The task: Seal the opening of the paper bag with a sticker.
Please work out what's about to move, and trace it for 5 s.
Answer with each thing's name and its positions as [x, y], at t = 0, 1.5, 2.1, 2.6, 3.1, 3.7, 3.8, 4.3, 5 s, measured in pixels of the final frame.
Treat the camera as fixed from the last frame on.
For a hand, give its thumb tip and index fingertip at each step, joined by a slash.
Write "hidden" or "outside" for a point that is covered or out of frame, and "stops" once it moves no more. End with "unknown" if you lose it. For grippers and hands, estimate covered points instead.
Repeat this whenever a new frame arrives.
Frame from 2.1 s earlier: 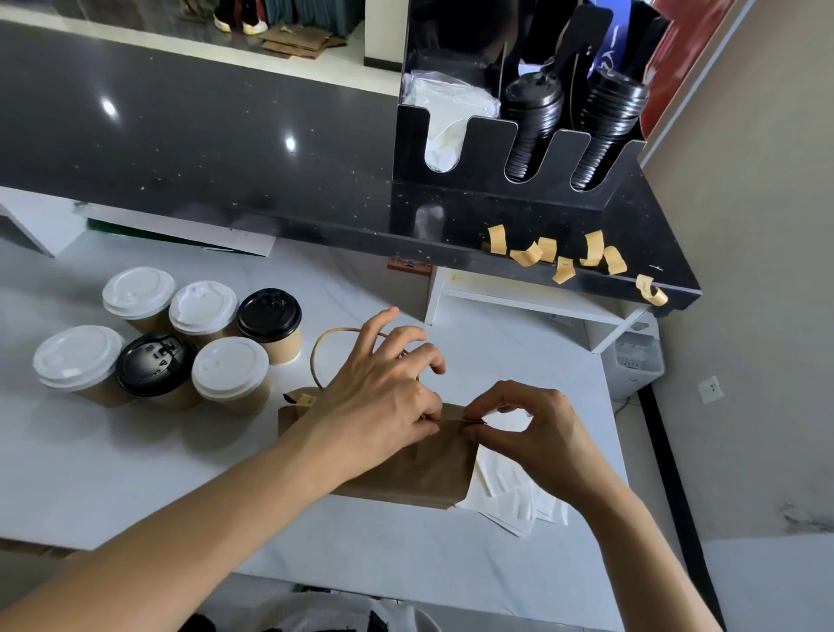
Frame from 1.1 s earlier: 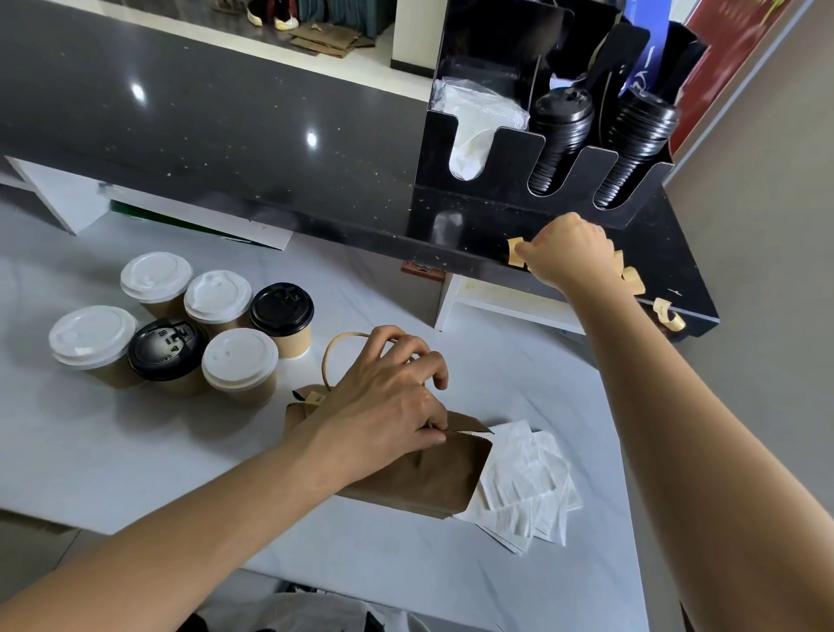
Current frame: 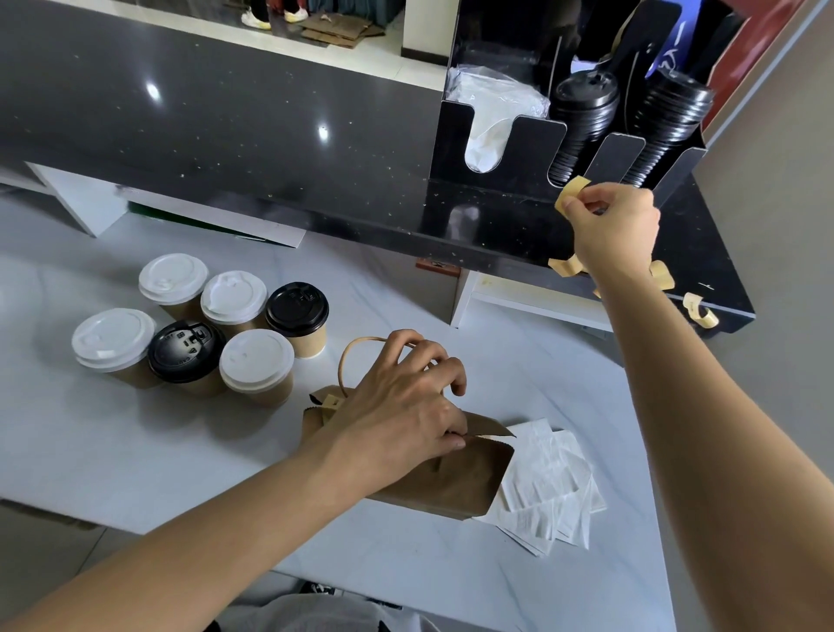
tan sticker: [571, 194] [497, 414] [492, 432] [502, 436] [499, 449] [495, 454] [496, 452] [493, 450] [494, 445]
left hand: [461, 440]/[452, 433] [467, 432]/[469, 416] [475, 426]/[481, 412] [482, 433]/[491, 420] [475, 438]/[474, 427] [475, 440]/[464, 434] [474, 440]/[463, 433] [464, 442]/[455, 437] [321, 352]/[355, 324]
right hand: [567, 196]/[567, 200] [494, 428]/[488, 431] [497, 449]/[495, 430] [518, 445]/[502, 442] [497, 435]/[501, 433] [492, 459]/[496, 437] [485, 462]/[492, 435] [485, 459]/[484, 433] [489, 455]/[486, 437]

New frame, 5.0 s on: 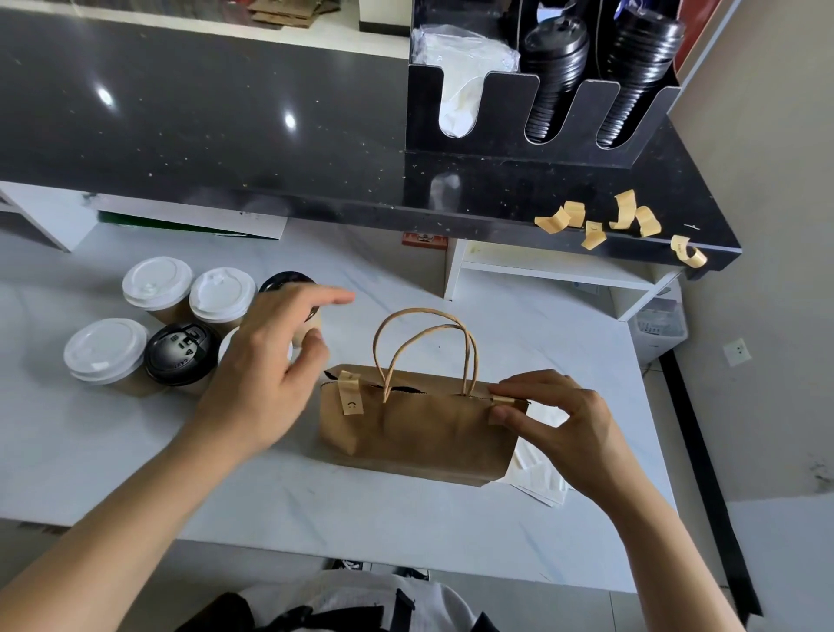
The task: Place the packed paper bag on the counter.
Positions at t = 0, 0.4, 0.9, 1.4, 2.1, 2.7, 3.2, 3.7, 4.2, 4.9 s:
tan sticker: [500, 404] [501, 408] [499, 412] [509, 373] [398, 269] outside outside outside outside outside
brown paper bag with stickers: [420, 427] [419, 428] [417, 428] [431, 412] [333, 372] outside outside outside outside outside
left hand: [319, 333]/[349, 301] [350, 417]/[346, 355] [361, 465]/[340, 381] [372, 464]/[347, 387] [255, 468]/[192, 366] outside outside unknown
right hand: [497, 415]/[492, 398] [495, 432]/[499, 386] [477, 494]/[500, 430] [477, 479]/[500, 422] [408, 414]/[442, 337] [62, 481]/[78, 362] outside outside outside outside

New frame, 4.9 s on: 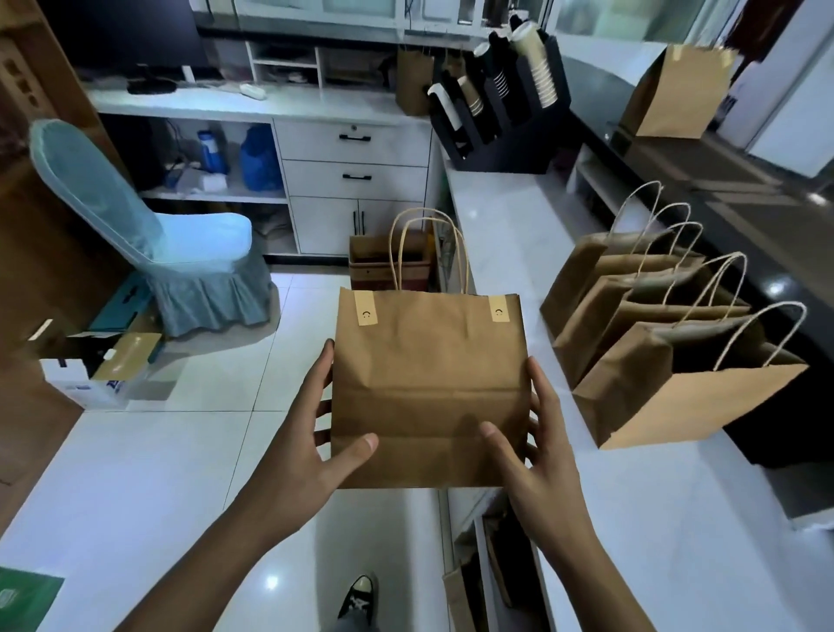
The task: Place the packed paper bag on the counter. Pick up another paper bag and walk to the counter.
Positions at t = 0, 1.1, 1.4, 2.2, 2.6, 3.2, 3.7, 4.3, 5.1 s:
tan sticker: [499, 309] [483, 124] [496, 105] [559, 64] [606, 41] [693, 37] [722, 52] [740, 51] [741, 52]
brown paper bag with stickers: [430, 390] [445, 199] [461, 176] [524, 121] [568, 99] [644, 97] [671, 105] [693, 101] [696, 101]
left hand: [374, 429]/[332, 334] [411, 214]/[396, 164] [433, 185]/[417, 142] [498, 121]/[497, 84] [535, 109]/[541, 67] [608, 113]/[622, 68] [638, 124]/[655, 81] [665, 127]/[682, 86] [658, 133]/[676, 90]
right hand: [484, 416]/[530, 351] [477, 214]/[503, 183] [492, 183]/[516, 156] [553, 130]/[579, 116] [604, 98]/[625, 89] [684, 95]/[709, 91] [708, 107]/[733, 106] [705, 113]/[727, 112] [702, 125]/[719, 126]

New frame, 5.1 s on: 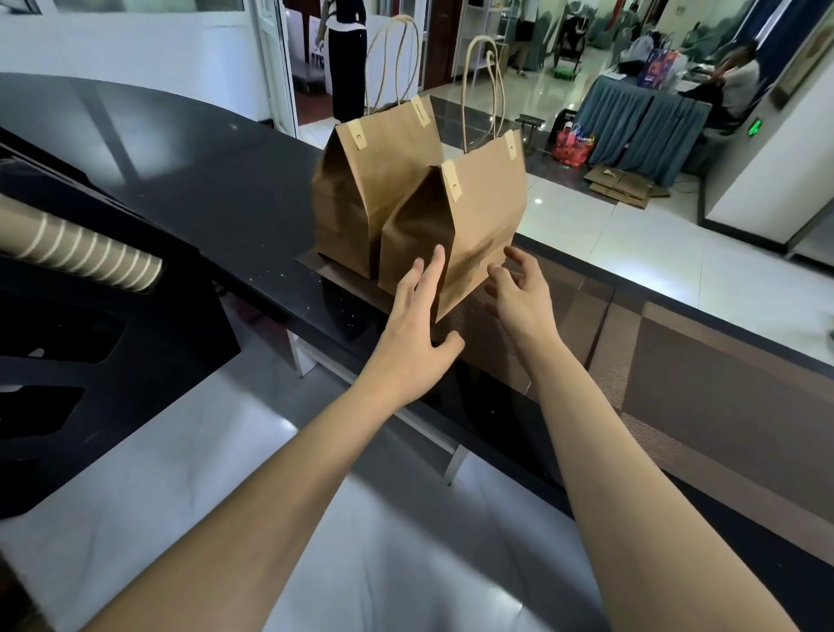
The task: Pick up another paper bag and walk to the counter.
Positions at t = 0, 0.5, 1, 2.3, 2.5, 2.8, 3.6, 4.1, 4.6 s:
left hand: [457, 332]/[440, 243] [431, 405]/[431, 332] [508, 505]/[542, 448] outside outside outside outside outside unknown
right hand: [491, 265]/[505, 249] [510, 302]/[530, 281] [643, 450]/[678, 418] outside outside outside outside unknown

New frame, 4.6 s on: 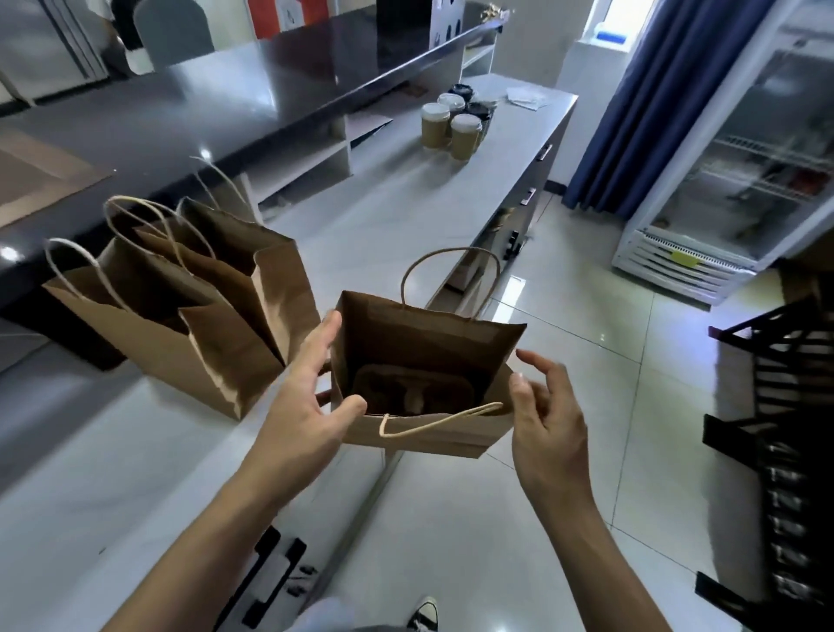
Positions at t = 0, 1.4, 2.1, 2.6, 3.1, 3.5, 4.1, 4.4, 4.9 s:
brown paper bag with cup tray: [422, 378] [569, 154] [617, 102] [592, 81] [561, 71] [552, 66] [551, 68] stops
left hand: [358, 396]/[343, 310] [526, 188]/[526, 135] [576, 134]/[571, 91] [558, 115]/[545, 80] [543, 102]/[516, 78] [546, 85]/[513, 76] [553, 87]/[523, 86] [556, 89]/[519, 81] [556, 92]/[518, 74]
right hand: [518, 375]/[518, 350] [624, 182]/[624, 174] [644, 123]/[639, 119] [610, 93]/[604, 90] [568, 76]/[563, 72] [548, 73]/[542, 69] [543, 66]/[537, 62] [515, 66]/[509, 61] [495, 110]/[480, 90]

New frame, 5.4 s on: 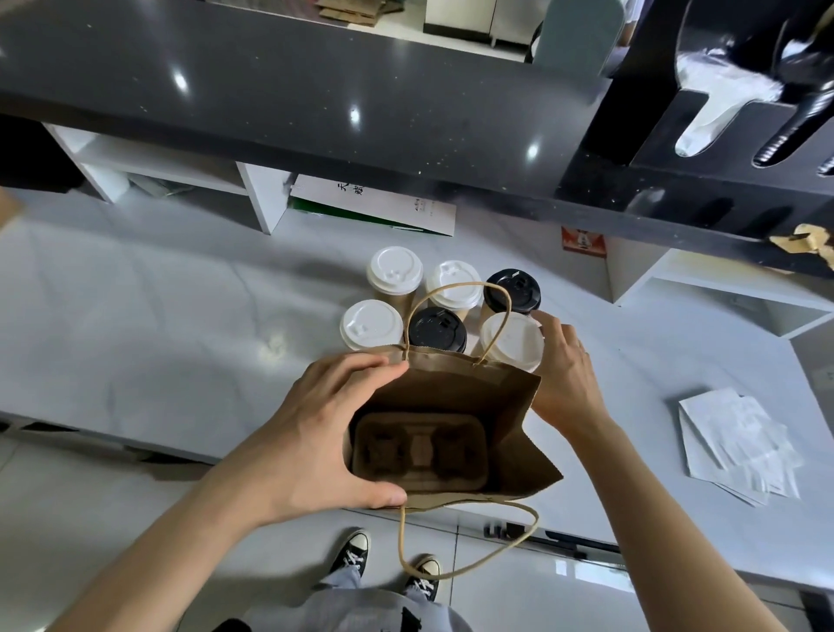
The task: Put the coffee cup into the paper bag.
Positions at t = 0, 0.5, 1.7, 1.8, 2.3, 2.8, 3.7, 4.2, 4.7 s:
brown paper bag with cup tray: [440, 427] [452, 419] [453, 409] [453, 409] [456, 408] [460, 406] [456, 416] [461, 416] [464, 415]
coffee cup with white lid: [511, 343] [610, 283] [402, 426] [400, 425] [393, 431] [390, 438] [399, 429] [405, 425] [405, 425]
left hand: [401, 502]/[413, 365] [415, 491]/[431, 347] [411, 493]/[414, 328] [412, 494]/[414, 329] [412, 491]/[413, 327] [416, 495]/[419, 329] [414, 494]/[421, 332] [412, 488]/[419, 337] [418, 474]/[424, 340]
right hand: [514, 378]/[530, 322] [609, 306]/[669, 251] [399, 459]/[397, 387] [399, 456]/[392, 382] [397, 455]/[372, 378] [406, 445]/[372, 385] [428, 422]/[414, 365] [554, 322]/[548, 318] [489, 313]/[523, 263]

